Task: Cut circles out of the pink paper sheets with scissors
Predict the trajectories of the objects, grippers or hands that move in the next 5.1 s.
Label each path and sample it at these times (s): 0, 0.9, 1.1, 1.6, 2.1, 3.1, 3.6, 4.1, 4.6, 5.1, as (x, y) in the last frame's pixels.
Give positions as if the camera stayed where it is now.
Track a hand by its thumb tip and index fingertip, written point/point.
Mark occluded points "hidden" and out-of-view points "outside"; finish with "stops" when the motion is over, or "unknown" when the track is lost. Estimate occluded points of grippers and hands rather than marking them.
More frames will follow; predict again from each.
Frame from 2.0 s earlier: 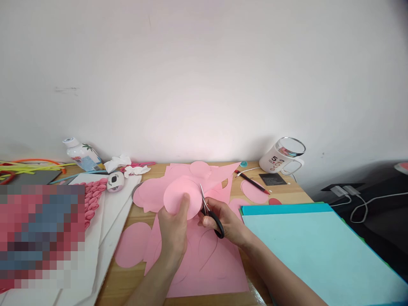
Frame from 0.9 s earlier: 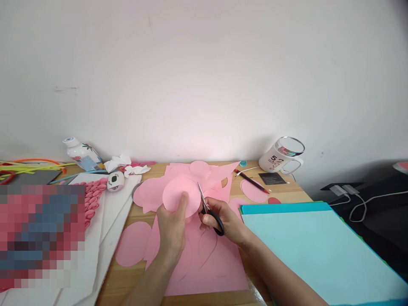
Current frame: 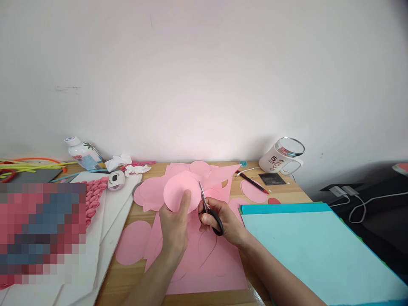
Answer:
left hand: (191, 192)/(189, 195) (199, 196)/(196, 195) (199, 196)/(196, 196) (199, 196)/(197, 199) (197, 195)/(195, 197) (197, 195)/(197, 203) (196, 195)/(194, 201) (194, 194)/(193, 200) (199, 196)/(199, 202) (198, 196)/(196, 197)
right hand: (200, 215)/(202, 216) (203, 225)/(205, 215) (203, 224)/(205, 215) (202, 223)/(204, 215) (202, 217)/(206, 217) (200, 218)/(203, 216) (200, 218)/(203, 216) (198, 218)/(203, 217) (201, 220)/(203, 216) (202, 218)/(204, 215)

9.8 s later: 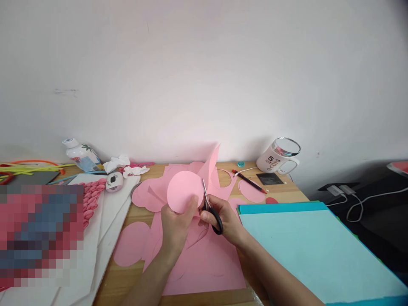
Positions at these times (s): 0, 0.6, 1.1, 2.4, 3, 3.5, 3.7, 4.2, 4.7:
black-handled scissors: (209, 208) (209, 207) (208, 209) (211, 207) (211, 207) (210, 207) (211, 207) (217, 199) (209, 208)
pink paper sheet with cut-outs: (204, 183) (204, 182) (203, 181) (203, 179) (202, 179) (201, 179) (199, 180) (196, 186) (195, 187)
pink paper circle: (186, 192) (185, 190) (182, 189) (187, 191) (186, 189) (186, 189) (186, 189) (169, 184) (148, 195)
left hand: (196, 196)/(193, 206) (193, 195)/(193, 202) (193, 196)/(190, 208) (197, 196)/(195, 208) (196, 197)/(192, 211) (197, 197)/(191, 210) (195, 195)/(189, 210) (175, 187)/(180, 201) (174, 189)/(169, 185)
right hand: (199, 214)/(202, 213) (199, 213)/(203, 215) (197, 216)/(201, 215) (201, 213)/(204, 212) (200, 212)/(203, 212) (200, 212)/(204, 215) (200, 211)/(206, 216) (204, 200)/(211, 196) (212, 210)/(206, 202)

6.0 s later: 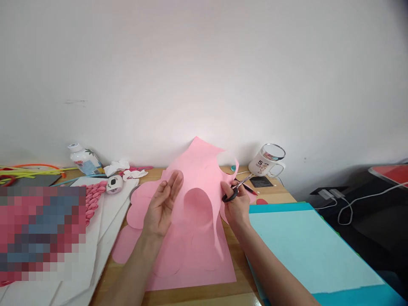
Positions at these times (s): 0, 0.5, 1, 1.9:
black-handled scissors: (235, 190) (226, 194) (203, 214) (204, 215)
pink paper sheet with cut-outs: (196, 178) (188, 195) (169, 192) (179, 197)
right hand: (224, 182)/(232, 186) (214, 189)/(223, 192) (198, 226)/(199, 221) (187, 218)/(200, 220)

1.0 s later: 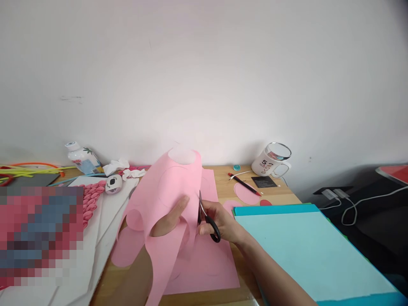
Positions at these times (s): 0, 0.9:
pink paper sheet with cut-outs: (169, 194) (180, 199)
right hand: (200, 231)/(201, 224) (188, 221)/(201, 223)

